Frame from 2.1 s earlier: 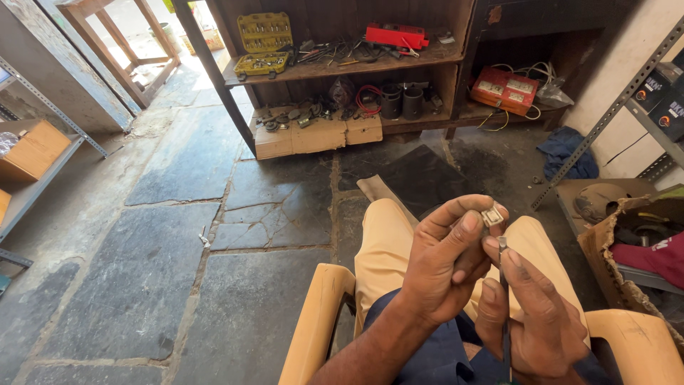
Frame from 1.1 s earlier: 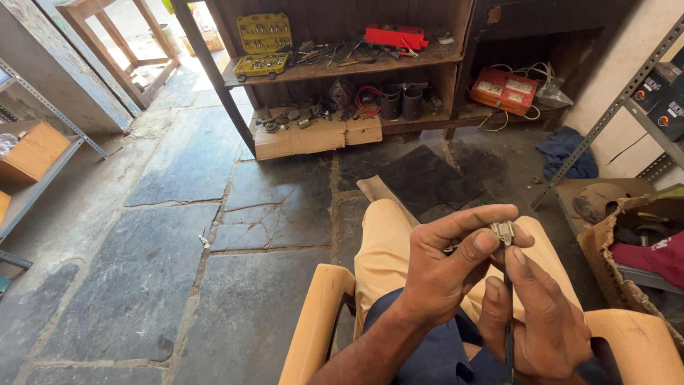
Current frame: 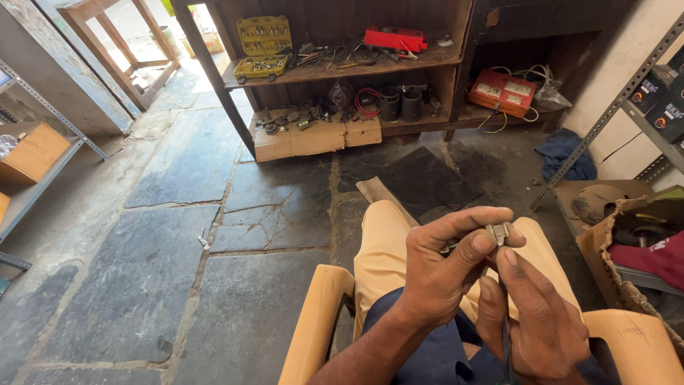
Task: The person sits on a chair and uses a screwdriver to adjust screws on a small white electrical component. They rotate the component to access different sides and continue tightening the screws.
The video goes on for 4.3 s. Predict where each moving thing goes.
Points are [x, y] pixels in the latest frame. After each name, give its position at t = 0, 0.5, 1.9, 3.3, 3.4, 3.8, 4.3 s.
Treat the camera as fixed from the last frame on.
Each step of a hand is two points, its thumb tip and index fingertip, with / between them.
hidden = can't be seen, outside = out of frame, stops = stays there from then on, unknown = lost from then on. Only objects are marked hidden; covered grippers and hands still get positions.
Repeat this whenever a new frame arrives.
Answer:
small white electrical connector: [497, 231] [501, 233] [501, 237] [505, 237] stops
left hand: [486, 233]/[503, 218] [485, 239]/[504, 216] [489, 239]/[508, 225] [493, 241]/[510, 223] stops

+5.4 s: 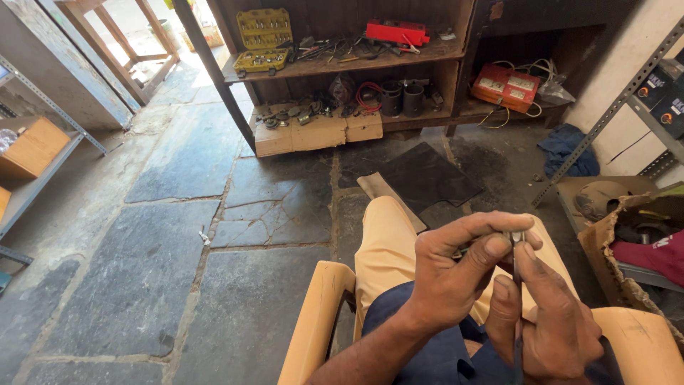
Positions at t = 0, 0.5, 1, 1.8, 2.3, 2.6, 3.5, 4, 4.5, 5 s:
small white electrical connector: [514, 236] [501, 227] [501, 226] [505, 230] [513, 234] [508, 231] [502, 223] [510, 225] stops
flathead screwdriver: [518, 318] [509, 311] [508, 310] [510, 313] [517, 315] [513, 314] [510, 305] [515, 300] stops
left hand: [498, 238]/[518, 224] [486, 231]/[506, 216] [485, 228]/[505, 214] [489, 235]/[509, 218] [500, 239]/[521, 224] [495, 234]/[514, 222] [490, 225]/[509, 213] [495, 225]/[513, 219] [494, 225]/[514, 222] [498, 229]/[517, 219]
right hand: [503, 271]/[526, 248] [493, 271]/[517, 248] [490, 268]/[514, 245] [492, 272]/[518, 250] [498, 270]/[524, 246] [495, 268]/[519, 245] [492, 262]/[517, 240] [499, 268]/[525, 242] stops

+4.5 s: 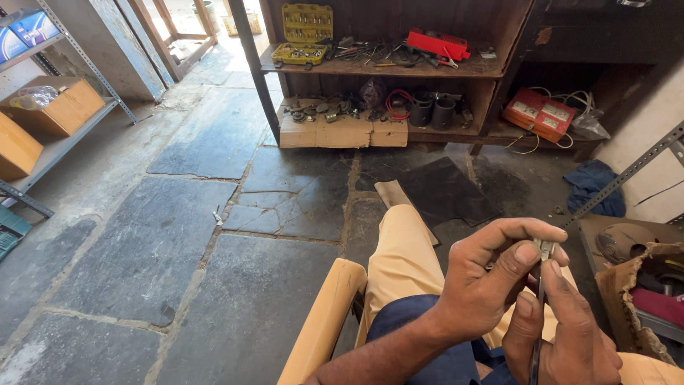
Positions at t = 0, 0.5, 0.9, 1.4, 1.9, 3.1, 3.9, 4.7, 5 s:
small white electrical connector: [544, 247] [545, 248] [550, 254] [553, 254] stops
flathead screwdriver: [539, 324] [540, 325] [544, 328] [547, 327] [552, 329] [546, 329] [549, 331] stops
left hand: [528, 244]/[547, 245] [530, 249]/[551, 242] [534, 251]/[550, 251] [536, 253]/[553, 253] [545, 256]/[560, 257] [540, 254]/[561, 247] [541, 261]/[560, 253] [542, 258]/[556, 250] [546, 260]/[558, 257]
right hand: [527, 289]/[555, 266] [528, 288]/[558, 270] [531, 288]/[565, 269] [533, 294]/[568, 272] [541, 288]/[576, 265] [536, 295]/[568, 270] [538, 296]/[571, 269] [540, 290]/[575, 271] [546, 295]/[577, 276]

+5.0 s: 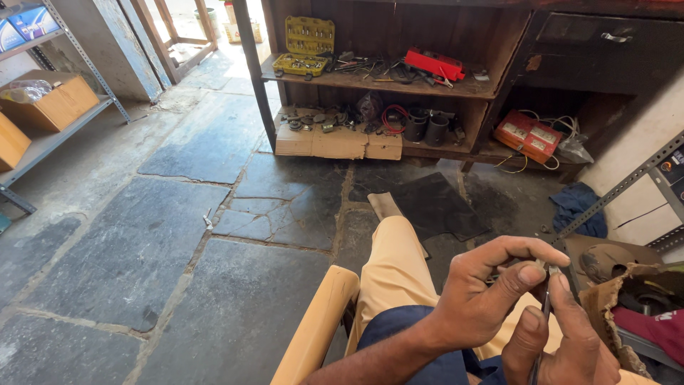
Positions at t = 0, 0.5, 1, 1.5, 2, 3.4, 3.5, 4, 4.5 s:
small white electrical connector: [547, 267] [545, 265] [555, 274] [537, 258] [551, 268] [534, 253] [541, 260] stops
flathead screwdriver: [542, 339] [537, 340] [547, 344] [533, 335] [542, 339] [528, 332] stops
left hand: [537, 269]/[549, 267] [533, 267]/[553, 260] [544, 274]/[563, 274] [526, 260]/[548, 252] [543, 269]/[560, 264] [523, 253]/[541, 244] [528, 258]/[546, 250] stops
right hand: [536, 303]/[566, 286] [531, 300]/[562, 284] [543, 313]/[572, 289] [525, 299]/[552, 278] [538, 297]/[570, 283] [513, 294]/[545, 282] [520, 294]/[553, 285] stops

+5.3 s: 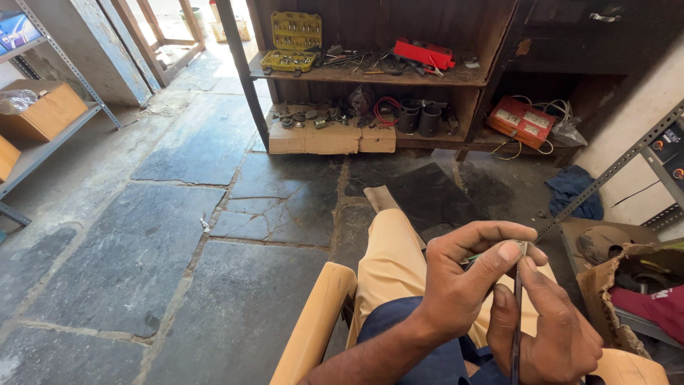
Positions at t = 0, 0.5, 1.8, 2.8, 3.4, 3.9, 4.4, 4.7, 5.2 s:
small white electrical connector: [522, 247] [507, 245] [509, 240] stops
left hand: [510, 246]/[527, 238] [498, 239]/[516, 236] [492, 237]/[516, 225] stops
right hand: [501, 279]/[532, 264] [488, 273]/[515, 257] [494, 278]/[521, 259] [495, 277]/[524, 260] stops

